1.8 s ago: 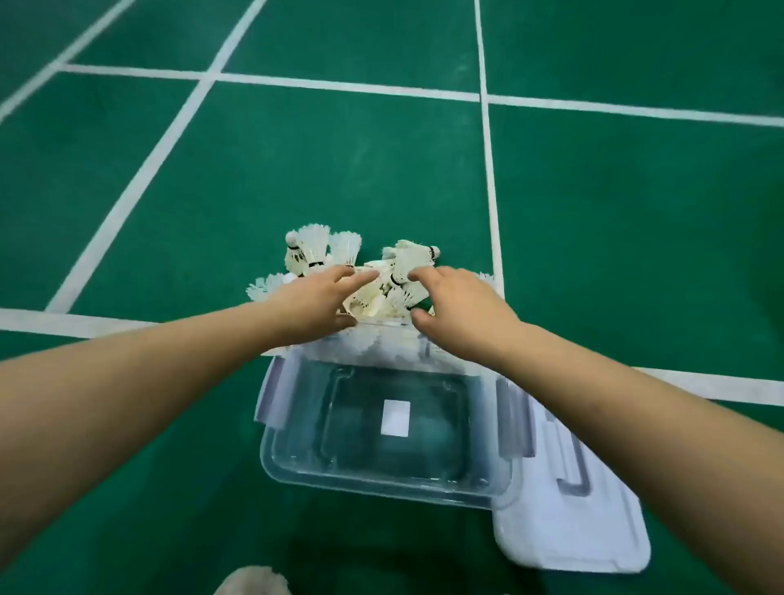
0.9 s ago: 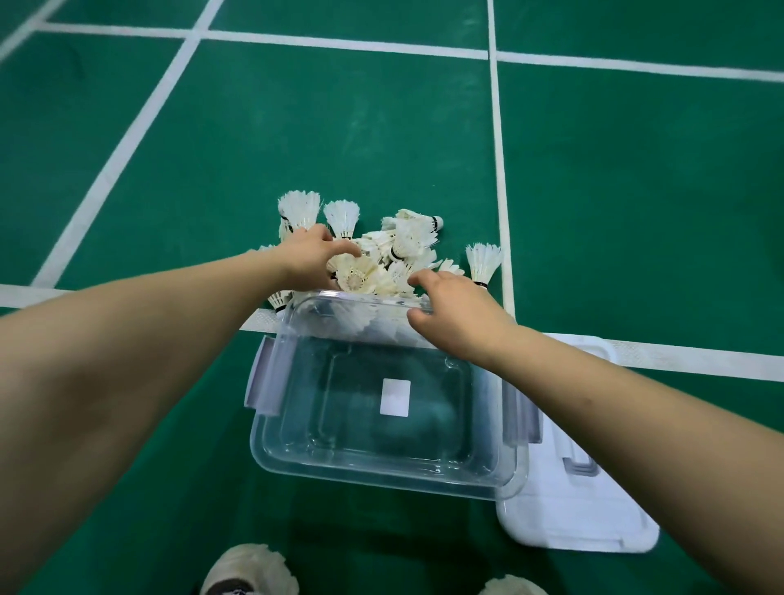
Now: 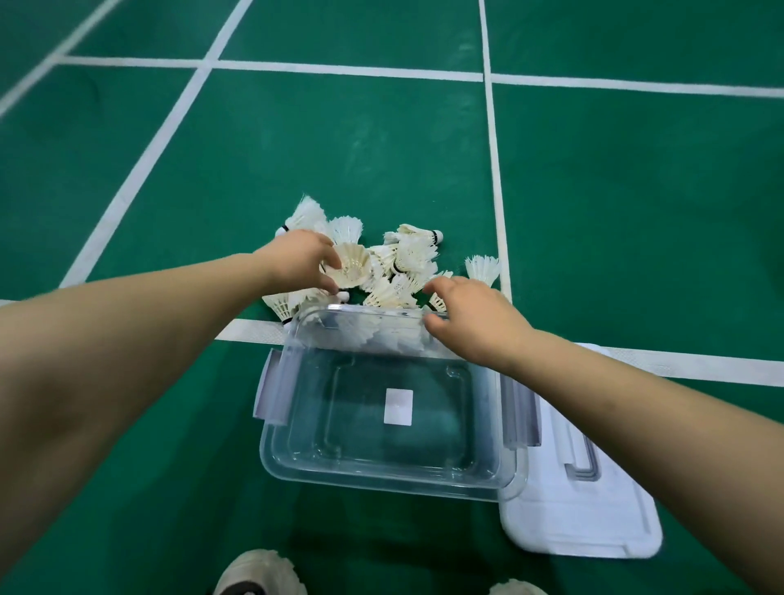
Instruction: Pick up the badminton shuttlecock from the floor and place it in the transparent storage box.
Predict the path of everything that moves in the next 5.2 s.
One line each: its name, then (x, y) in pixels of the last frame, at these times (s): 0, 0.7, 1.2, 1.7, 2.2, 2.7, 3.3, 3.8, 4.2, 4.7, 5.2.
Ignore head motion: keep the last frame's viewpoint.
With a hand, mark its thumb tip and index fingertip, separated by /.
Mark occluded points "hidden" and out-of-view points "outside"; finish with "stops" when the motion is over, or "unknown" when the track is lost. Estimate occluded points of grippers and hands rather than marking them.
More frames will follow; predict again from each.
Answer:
cream feather shuttlecock: (348, 265) (367, 299) (361, 470) (353, 382) (361, 366) (356, 374) stops
white feather shuttlecock: (306, 217) (294, 234) (187, 357) (178, 240) (293, 281) (301, 327) (352, 373) (376, 402) (417, 392) (392, 376) (385, 366)
left hand: (342, 288)/(339, 264) (352, 339)/(349, 298) (352, 519)/(344, 397) (269, 357)/(287, 271) (312, 335)/(328, 305) (315, 367)/(325, 367) (357, 417)/(365, 410) (381, 446)/(366, 433) (357, 421)/(361, 406) (377, 329)/(377, 324) (342, 276)/(350, 278)
right hand: (427, 310)/(424, 284) (418, 364)/(395, 277) (418, 533)/(393, 437) (385, 359)/(400, 365) (383, 362)/(388, 369) (362, 368)/(375, 374) (375, 383)/(361, 332) (374, 400)/(373, 380) (426, 379)/(435, 385) (408, 375)/(409, 386) (393, 371)/(397, 364)

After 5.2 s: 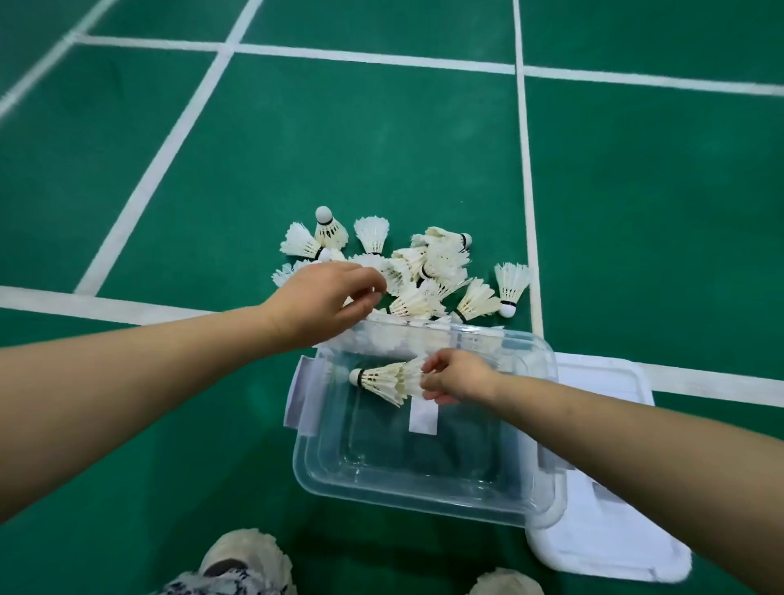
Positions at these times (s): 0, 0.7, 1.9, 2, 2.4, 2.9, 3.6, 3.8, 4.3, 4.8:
white feather shuttlecock: hidden hidden (312, 278) (314, 271) (374, 298) (425, 363) (458, 386) (444, 384) (433, 389) (433, 389)
white feather shuttlecock: hidden hidden hidden hidden (353, 315) (386, 361) (382, 390) (388, 394) (396, 412) (414, 448)
white feather shuttlecock: (320, 283) (319, 277) (294, 255) (292, 242) (335, 266) (376, 310) (388, 327) (397, 334) (404, 343) (428, 364)
left hand: (380, 292)/(384, 290) (340, 305)/(330, 244) (322, 308)/(307, 245) (322, 300)/(305, 232) (378, 347)/(357, 247) (386, 375)/(386, 299) (395, 399)/(397, 317) (403, 407)/(410, 326) (410, 429)/(421, 340) (439, 468)/(442, 356)
right hand: (420, 382)/(425, 376) (381, 369)/(382, 378) (397, 371)/(397, 380) (397, 370)/(398, 380) (391, 348)/(396, 357) (436, 357)/(446, 380) (477, 385)/(481, 399) (454, 383)/(459, 394) (442, 384)/(447, 385) (420, 431)/(412, 399)

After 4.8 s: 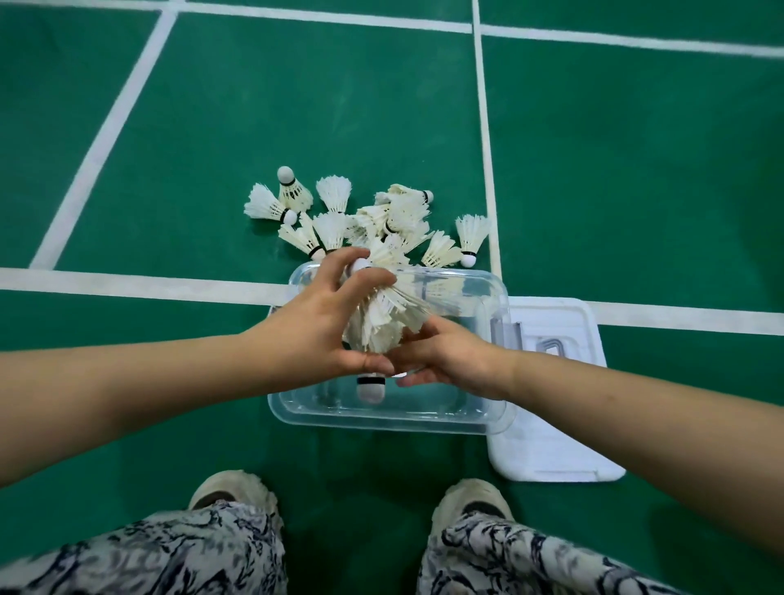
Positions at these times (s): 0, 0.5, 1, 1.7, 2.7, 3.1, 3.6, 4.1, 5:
white feather shuttlecock: (374, 362) (410, 374) (452, 330) (409, 323) (419, 334) stops
white feather shuttlecock: (383, 288) (382, 274) (355, 274) (343, 292) (380, 278) (418, 287) (428, 310) (435, 326) (445, 342)
white feather shuttlecock: hidden (378, 309) (350, 307) (341, 321) (364, 298) (378, 312) (350, 332) (344, 328) (360, 340)
left hand: (395, 373)/(396, 281) (400, 356)/(395, 266) (370, 348)/(359, 263) (361, 353)/(352, 275) (403, 326)/(378, 247) (413, 357)/(390, 250) (373, 367)/(363, 267) (369, 362)/(359, 268) (351, 362)/(388, 280)
right hand: (383, 357)/(374, 330) (409, 366)/(421, 361) (458, 315)/(461, 328) (422, 319)/(425, 329) (379, 268)/(389, 301) (433, 293)/(441, 319) (455, 329)/(454, 337) (453, 330)/(455, 343) (419, 320)/(411, 307)

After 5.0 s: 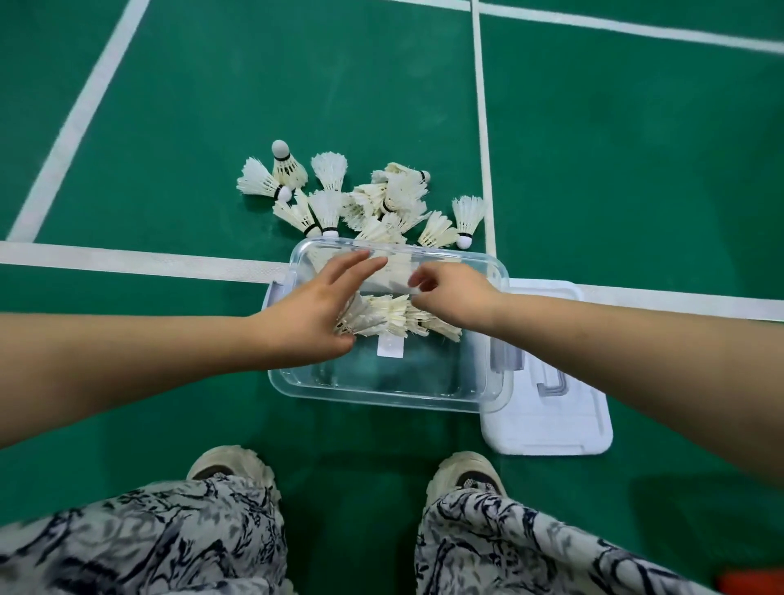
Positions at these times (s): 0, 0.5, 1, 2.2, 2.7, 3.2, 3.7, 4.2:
white feather shuttlecock: (360, 315) (375, 320) (352, 369) (345, 371) stops
white feather shuttlecock: (403, 193) (403, 193) (403, 193) (403, 193) (403, 193) (415, 194) (428, 196) (424, 234)
left hand: (352, 336)/(390, 254) (370, 344)/(410, 259) (349, 315)/(371, 283) (400, 213)/(406, 197) (410, 230)/(421, 158) (422, 223)/(422, 207) (427, 179)/(420, 177) (436, 206)/(443, 185)
right hand: (419, 296)/(410, 284) (375, 331)/(386, 347) (372, 381)/(369, 387) (391, 263)/(377, 267) (452, 183)/(439, 187) (468, 196)/(456, 199) (458, 195)/(450, 184) (445, 218)/(442, 230)

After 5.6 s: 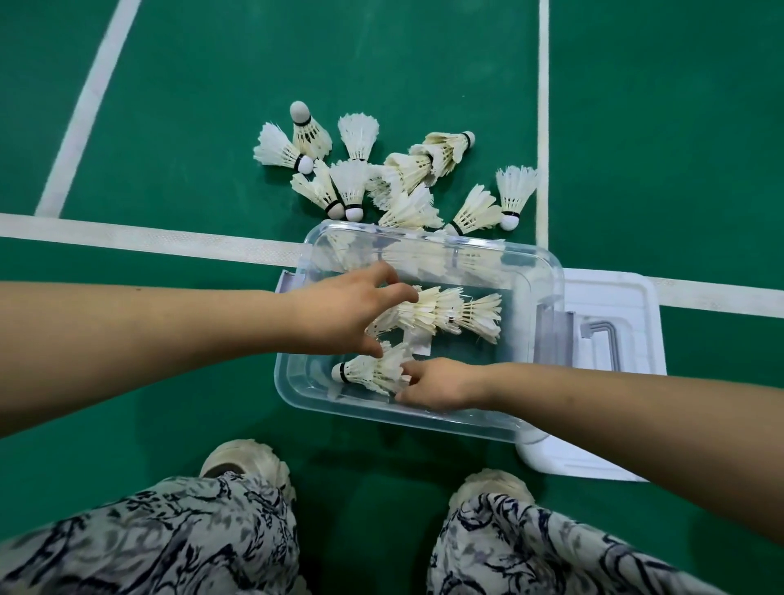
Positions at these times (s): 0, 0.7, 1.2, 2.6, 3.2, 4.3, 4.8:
white feather shuttlecock: (385, 319) (435, 322) (439, 336) (415, 368) stops
white feather shuttlecock: (514, 195) (514, 195) (514, 195) (514, 195) (514, 195) (546, 173) (496, 234)
cream feather shuttlecock: (474, 212) (474, 212) (474, 212) (474, 212) (474, 212) (508, 197) (464, 253)
left hand: (388, 352)/(421, 292) (430, 366)/(489, 274) (442, 387)/(497, 292) (444, 345)/(455, 318) (510, 224)/(532, 154) (527, 184)/(515, 184) (480, 233)/(457, 225)
right hand: (393, 395)/(396, 381) (435, 360)/(433, 324) (443, 345)/(444, 347) (438, 354)/(437, 362) (474, 266)/(453, 269) (474, 276)/(454, 277) (498, 260)/(518, 206)

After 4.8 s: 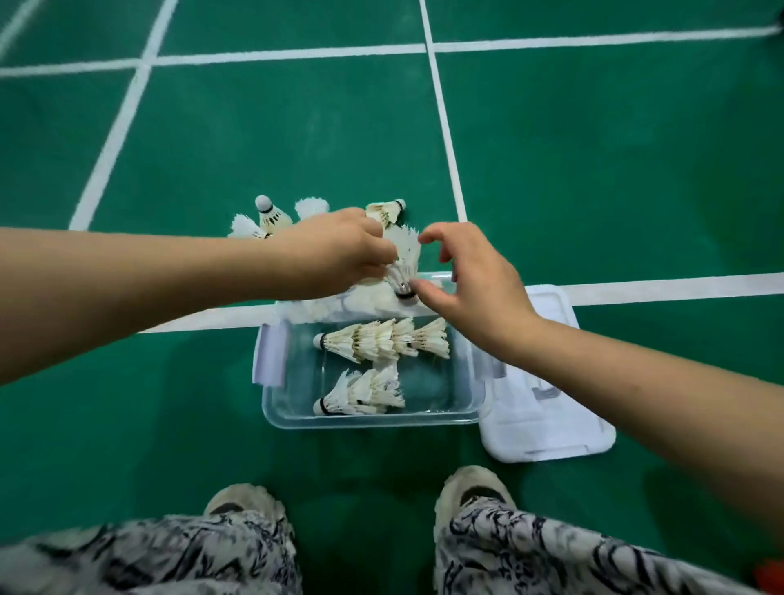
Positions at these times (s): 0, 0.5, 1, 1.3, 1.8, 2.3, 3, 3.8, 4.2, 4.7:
white feather shuttlecock: (403, 260) (409, 343) (399, 374) (395, 386) stops
cream feather shuttlecock: (403, 285) (369, 340) (358, 351) (372, 350) (410, 327) (435, 341) (411, 382) (404, 384) (421, 396) (421, 396)
left hand: (394, 261)/(381, 260) (382, 341)/(397, 315) (367, 341)/(362, 340) (375, 338)/(373, 338) (404, 334)/(404, 332) (405, 322)/(420, 297) (395, 380)/(412, 341) (378, 394)/(401, 371) (368, 368)/(389, 350) (343, 347)/(360, 322)
right hand: (409, 278)/(416, 241) (409, 333)/(420, 339) (418, 373)/(417, 390) (413, 396)/(414, 400) (398, 351)/(418, 314) (437, 340)/(439, 346) (422, 374)/(420, 383) (418, 383)/(420, 385) (382, 364)/(397, 336) (351, 337)/(350, 294)

